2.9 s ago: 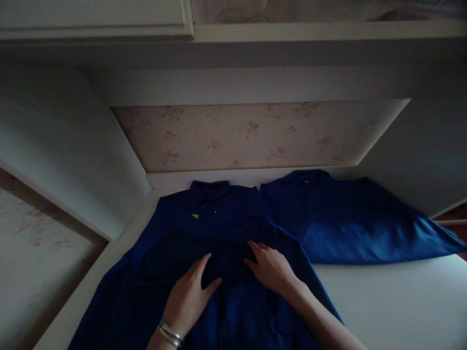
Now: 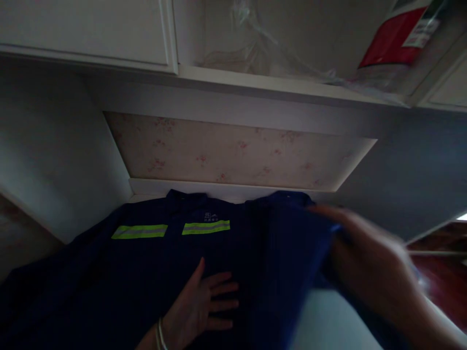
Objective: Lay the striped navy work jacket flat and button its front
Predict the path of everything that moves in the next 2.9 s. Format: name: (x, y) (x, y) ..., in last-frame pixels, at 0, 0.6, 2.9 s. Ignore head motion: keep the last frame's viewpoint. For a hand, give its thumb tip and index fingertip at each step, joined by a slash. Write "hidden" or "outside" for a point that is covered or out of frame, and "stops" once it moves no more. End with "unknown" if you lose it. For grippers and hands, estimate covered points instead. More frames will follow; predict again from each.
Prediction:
blue jacket with split reflective stripe: (296, 258) (297, 280) (171, 291)
left hand: (202, 260)/(234, 277) (239, 306)/(246, 272) (154, 292)/(169, 266)
right hand: (312, 232)/(308, 215) (338, 273)/(340, 270) unknown

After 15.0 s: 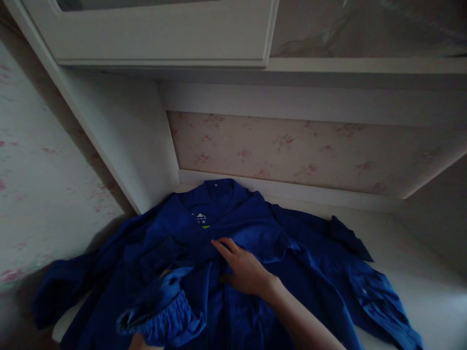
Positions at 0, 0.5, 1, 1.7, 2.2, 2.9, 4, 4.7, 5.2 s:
blue jacket with continuous reflective stripe: (215, 277) (230, 273) (227, 245) (227, 245) (240, 239) (239, 216) (230, 217) stops
right hand: (225, 278)/(211, 245) (330, 224)/(323, 224) (337, 282)/(333, 276) (231, 280)/(224, 261) (263, 240)/(259, 244) (264, 239)/(274, 255) (264, 238)/(274, 253) (262, 241)/(273, 256) (262, 241)/(272, 257)

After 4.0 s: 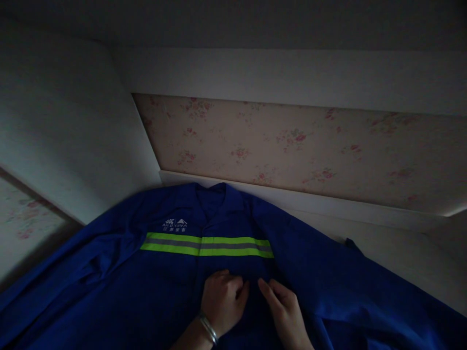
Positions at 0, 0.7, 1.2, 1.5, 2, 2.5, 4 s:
blue jacket with continuous reflective stripe: (196, 290) (200, 287) (200, 281) stops

